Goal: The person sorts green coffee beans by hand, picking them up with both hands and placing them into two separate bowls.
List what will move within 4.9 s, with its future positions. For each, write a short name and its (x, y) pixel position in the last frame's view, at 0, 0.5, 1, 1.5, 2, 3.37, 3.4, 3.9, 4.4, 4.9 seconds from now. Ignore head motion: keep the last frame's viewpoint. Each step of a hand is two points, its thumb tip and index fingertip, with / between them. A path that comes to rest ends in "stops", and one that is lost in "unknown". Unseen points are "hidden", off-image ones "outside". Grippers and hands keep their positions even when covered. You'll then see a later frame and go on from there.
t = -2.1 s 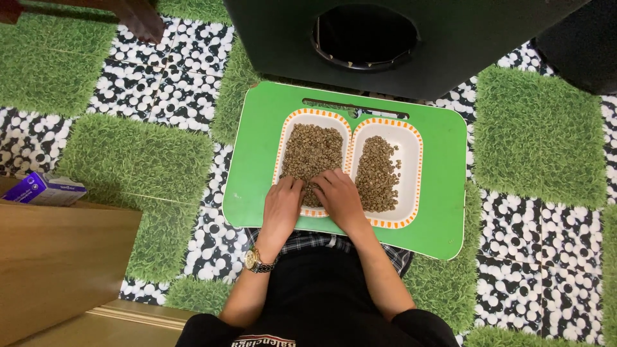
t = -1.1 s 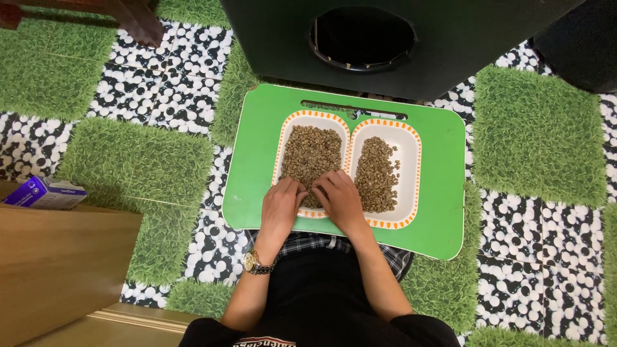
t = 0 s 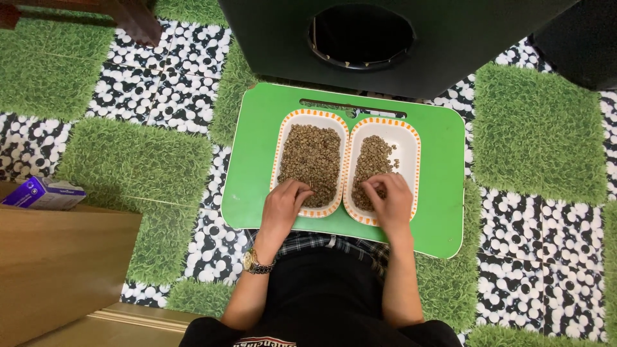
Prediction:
pinch of green coffee beans: (364, 184) (380, 180) hidden hidden hidden hidden hidden hidden hidden hidden
pinch of green coffee beans: (310, 191) (362, 189) hidden hidden hidden hidden hidden hidden hidden hidden
pinch of green coffee beans: hidden hidden hidden hidden hidden (313, 188) (313, 188) (344, 186) (371, 186) (380, 184)
left hand: (313, 193)/(307, 191) (362, 192)/(354, 188) (364, 190)/(371, 183) (293, 191)/(294, 188) (299, 192)/(297, 187) (300, 193)/(298, 191) (300, 192)/(297, 191) (305, 192)/(298, 193) (303, 190)/(300, 189) (305, 189)/(304, 187)
right hand: (364, 183)/(368, 182) (380, 177)/(382, 179) (389, 176)/(389, 178) (317, 190)/(317, 175) (314, 187)/(311, 180) (312, 189)/(311, 184) (312, 190)/(312, 185) (343, 188)/(341, 186) (370, 186)/(369, 184) (383, 188)/(379, 185)

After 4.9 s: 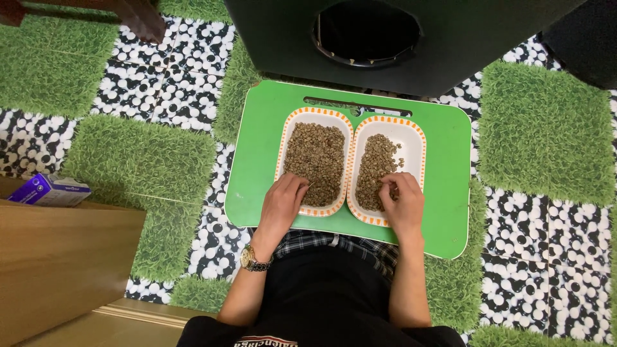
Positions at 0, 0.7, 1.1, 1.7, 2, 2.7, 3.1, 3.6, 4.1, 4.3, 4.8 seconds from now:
pinch of green coffee beans: hidden hidden hidden hidden hidden hidden hidden (343, 184) (390, 180) (392, 180) hidden
pinch of green coffee beans: hidden hidden hidden hidden hidden hidden hidden (306, 180) (352, 187) (378, 184) hidden
left hand: (308, 186)/(307, 184) (344, 188)/(334, 186) (307, 199)/(299, 193) (308, 190)/(305, 189) (309, 188)/(307, 190) (307, 192)/(302, 195) (303, 186)/(303, 188) (304, 186)/(310, 180) (344, 190)/(356, 184) (368, 189)/(383, 180) (300, 195)/(295, 186)
right hand: (388, 186)/(383, 183) (364, 187)/(366, 181) (318, 198)/(318, 187) (316, 190)/(315, 184) (315, 189)/(314, 183) (319, 190)/(319, 184) (318, 191)/(316, 183) (344, 189)/(343, 184) (390, 181)/(395, 180) (391, 180)/(394, 180) (330, 198)/(330, 189)

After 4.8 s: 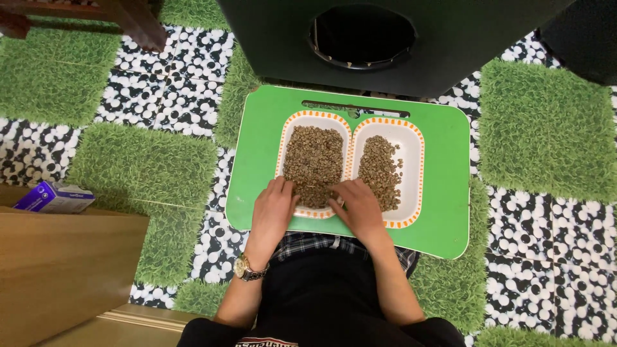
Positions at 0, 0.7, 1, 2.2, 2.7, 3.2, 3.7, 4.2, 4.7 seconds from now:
pinch of green coffee beans: hidden hidden hidden (337, 189) (386, 191) hidden hidden hidden hidden
pinch of green coffee beans: hidden hidden hidden (309, 191) (365, 187) hidden hidden hidden hidden
left hand: (299, 197)/(293, 188) (303, 193)/(300, 191) (304, 191)/(302, 190) (312, 193)/(306, 192) (362, 189)/(362, 188) (369, 189)/(363, 188) (304, 183)/(300, 178) (299, 188)/(299, 180) (300, 186)/(299, 183)
right hand: (328, 198)/(328, 190) (317, 194)/(317, 186) (317, 192)/(315, 185) (336, 193)/(337, 190) (386, 192)/(390, 192) (389, 190)/(392, 190) (329, 188)/(332, 177) (314, 187)/(314, 176) (310, 185)/(311, 182)

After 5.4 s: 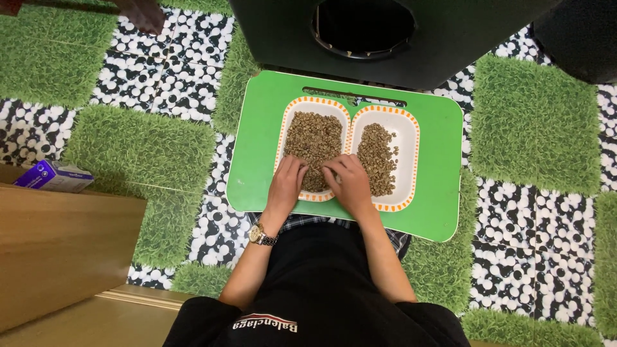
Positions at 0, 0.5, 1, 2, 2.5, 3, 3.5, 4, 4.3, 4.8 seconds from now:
pinch of green coffee beans: (324, 167) (375, 169) (390, 167) hidden hidden hidden hidden hidden hidden hidden
pinch of green coffee beans: (307, 166) (334, 174) (383, 174) hidden hidden hidden hidden hidden hidden hidden
pinch of green coffee beans: hidden hidden hidden hidden hidden hidden hidden hidden (313, 163) (361, 167)
pinch of green coffee beans: hidden hidden hidden hidden hidden hidden hidden hidden (304, 166) (341, 173)
left hand: (308, 167)/(307, 165) (335, 174)/(330, 172) (385, 183)/(375, 177) (306, 169)/(300, 164) (308, 169)/(302, 167) (305, 169)/(302, 167) (307, 169)/(302, 169) (305, 171)/(301, 171) (305, 169)/(303, 170) (339, 176)/(340, 174)
right hand: (324, 168)/(322, 167) (374, 173)/(377, 169) (390, 168)/(390, 167) (314, 164)/(315, 154) (311, 164)/(311, 159) (312, 164)/(310, 162) (312, 166)/(312, 163) (312, 167)/(313, 165) (315, 167)/(313, 165) (363, 168)/(364, 168)

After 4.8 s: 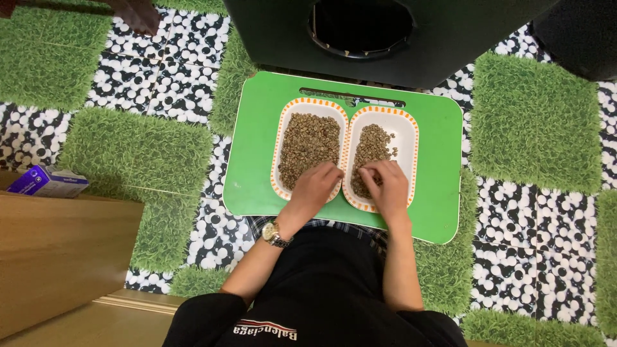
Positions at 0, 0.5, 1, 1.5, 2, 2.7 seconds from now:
pinch of green coffee beans: (362, 169) (381, 167) hidden hidden hidden hidden
pinch of green coffee beans: (341, 174) (373, 177) hidden hidden hidden hidden
left hand: (339, 178)/(340, 176) (372, 181)/(366, 181) (327, 168)/(324, 167) (307, 167)/(304, 158) (304, 170)/(298, 165) (303, 167)/(300, 164)
right hand: (363, 170)/(365, 170) (381, 165)/(384, 175) (374, 167)/(386, 177) (347, 166)/(353, 164) (311, 167)/(312, 155) (308, 165)/(309, 161)

